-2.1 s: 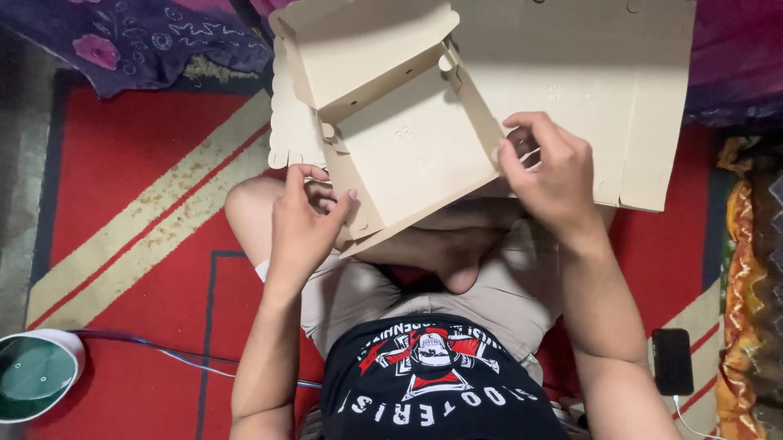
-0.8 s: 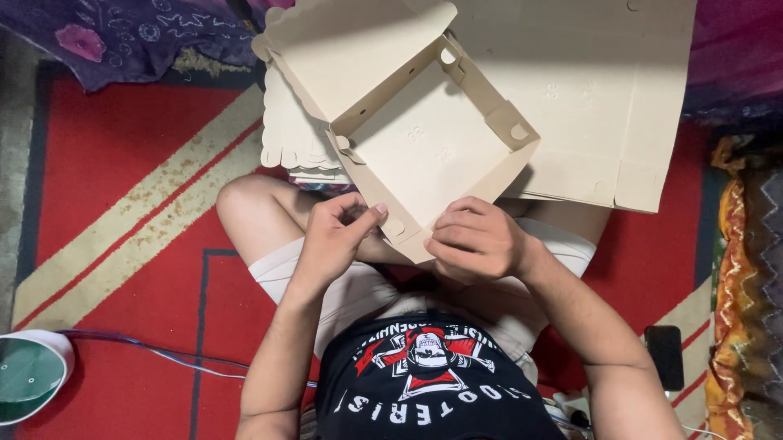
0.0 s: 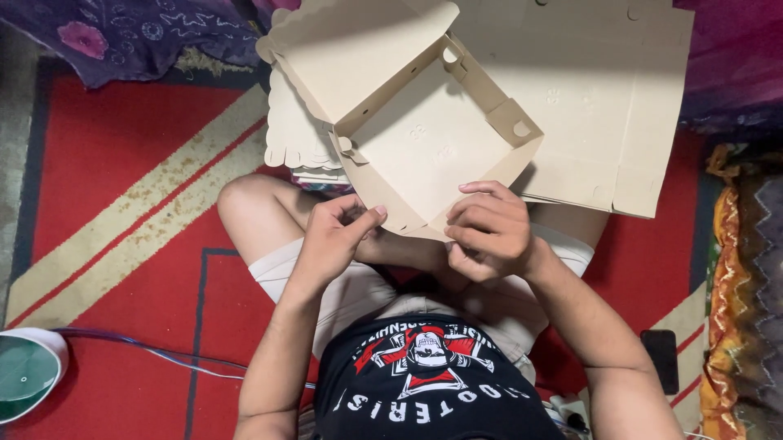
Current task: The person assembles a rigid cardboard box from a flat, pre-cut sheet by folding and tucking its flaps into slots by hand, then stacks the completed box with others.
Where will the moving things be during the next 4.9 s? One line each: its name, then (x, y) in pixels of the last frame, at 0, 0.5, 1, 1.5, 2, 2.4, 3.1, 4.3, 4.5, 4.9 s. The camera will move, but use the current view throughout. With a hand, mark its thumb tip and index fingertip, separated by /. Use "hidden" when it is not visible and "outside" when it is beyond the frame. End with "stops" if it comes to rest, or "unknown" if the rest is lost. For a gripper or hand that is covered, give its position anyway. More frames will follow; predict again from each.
tan cardboard box with scalloped lid: (406, 108) (404, 106) (403, 104) (402, 104) (399, 104) (401, 94) (400, 90) (396, 82) stops
left hand: (386, 212)/(381, 225) (387, 212)/(381, 225) (387, 212)/(382, 223) (389, 212)/(380, 224) (389, 210)/(381, 224) (402, 188)/(396, 203) (398, 190)/(393, 204) (412, 197)/(406, 215) (414, 199)/(409, 212) (413, 199)/(418, 205)
right hand: (448, 238)/(452, 238) (451, 217)/(455, 221) (451, 203)/(459, 211) (456, 199)/(472, 218) (462, 197)/(477, 216) (426, 217)/(448, 215) (451, 177)/(477, 187) (431, 200)/(422, 198) stops

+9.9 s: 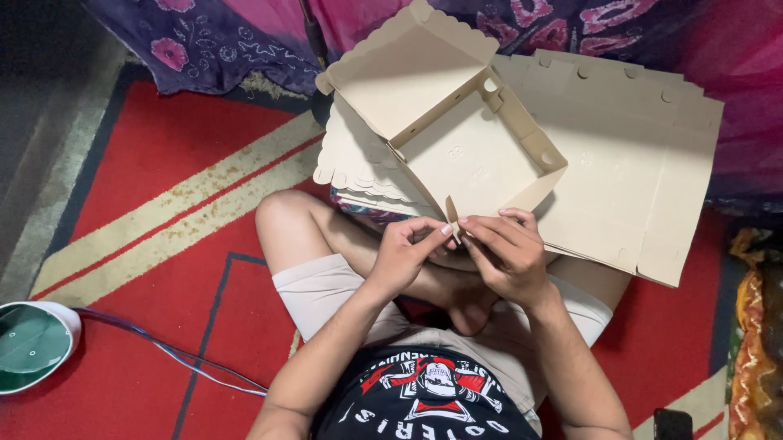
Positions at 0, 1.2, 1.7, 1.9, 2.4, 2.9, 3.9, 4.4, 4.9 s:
tan cardboard box with scalloped lid: (449, 122) (448, 122) (448, 121) (448, 122) (446, 123) (447, 123) (426, 166) (427, 145) (435, 132)
left hand: (450, 229)/(454, 230) (452, 234)/(441, 224) (455, 231)/(443, 224) (454, 231)/(441, 224) (455, 231)/(442, 225) (450, 231)/(433, 222) (349, 151)/(317, 125) (364, 163)/(319, 112) (379, 165)/(353, 117)
right hand: (465, 234)/(461, 227) (459, 242)/(457, 227) (460, 243)/(457, 229) (459, 243)/(457, 226) (461, 240)/(457, 219) (463, 238)/(453, 222) (447, 307)/(424, 297) (437, 277)/(420, 267) (534, 166)/(569, 121)

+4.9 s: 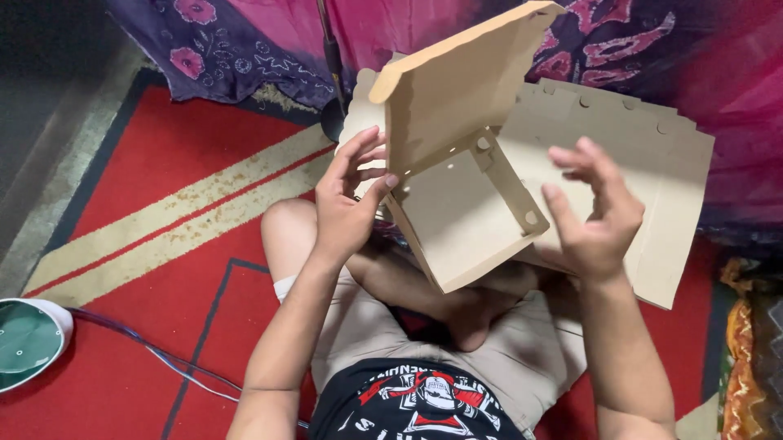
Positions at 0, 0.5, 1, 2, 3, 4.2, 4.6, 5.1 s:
tan cardboard box with scalloped lid: (450, 149) (480, 129) (474, 128) (462, 118) (472, 115) stops
left hand: (396, 177)/(374, 131) (399, 104)/(399, 88) (474, 71)/(473, 73) (569, 44)/(570, 48) (546, 77)/(544, 76) (552, 88)/(548, 88) (556, 89)/(553, 88) (551, 85)/(544, 92)
right hand: (542, 186)/(577, 145) (578, 71)/(589, 101) (561, 68)/(565, 70) (554, 85)/(563, 72) (577, 91)/(563, 83) (578, 93)/(564, 87) (576, 96)/(561, 89) (581, 96)/(571, 85)

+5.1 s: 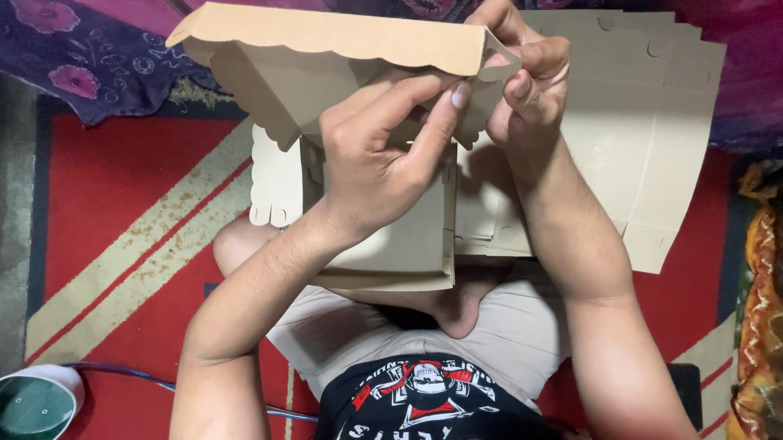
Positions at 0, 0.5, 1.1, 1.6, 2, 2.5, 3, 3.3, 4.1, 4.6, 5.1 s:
tan cardboard box with scalloped lid: (365, 147) (365, 146) (364, 149) (364, 152) (365, 152) (371, 147) (367, 144) (365, 146) (377, 145) (389, 137) (357, 146)
left hand: (457, 90)/(451, 99) (459, 92)/(455, 97) (459, 94)/(457, 100) (474, 103)/(464, 86) (469, 104)/(468, 84) (480, 101)/(477, 88) (458, 87)/(464, 99) (461, 90)/(463, 100) (295, 163)/(296, 149) (219, 111)/(126, 69) (194, 64)/(155, 29)
right hand: (516, 78)/(498, 64) (511, 77)/(488, 66) (511, 77)/(490, 66) (507, 92)/(488, 83) (505, 95)/(507, 83) (502, 102)/(507, 89) (481, 111)/(479, 103) (480, 118)/(474, 114) (464, 91)/(502, 65) (487, 76)/(531, 42) (481, 79)/(522, 44)

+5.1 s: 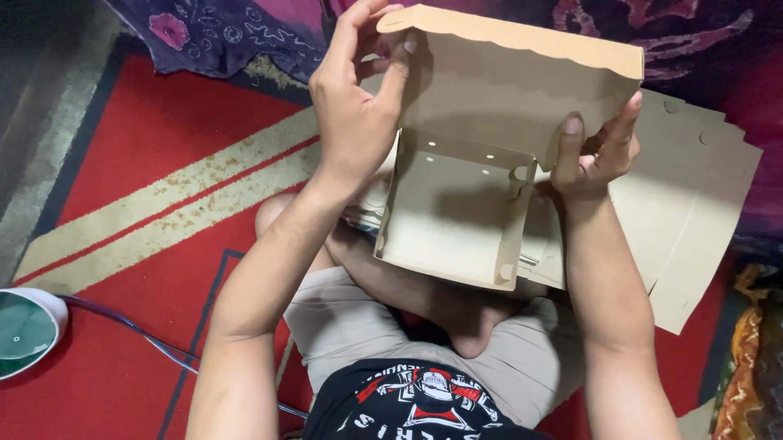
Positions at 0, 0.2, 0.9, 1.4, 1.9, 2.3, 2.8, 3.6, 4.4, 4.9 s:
tan cardboard box with scalloped lid: (480, 144) (479, 144) (477, 145) (476, 147) (476, 147) (476, 148) (477, 148) (498, 155) (499, 164) (504, 171)
left hand: (409, 37)/(393, 2) (389, 34)/(391, 6) (388, 33)/(395, 6) (381, 37)/(396, 22) (388, 36)/(397, 35) (379, 36)/(393, 15) (390, 46)/(399, 42) (421, 106)/(415, 82) (429, 142)/(404, 138) (441, 154)/(408, 140)
right hand: (580, 120)/(637, 99) (579, 120)/(636, 97) (578, 120)/(635, 98) (578, 121)/(634, 100) (578, 121)/(633, 101) (578, 122)/(633, 100) (578, 123)/(633, 101) (599, 117)/(658, 103) (584, 111)/(648, 91) (605, 111)/(665, 82)

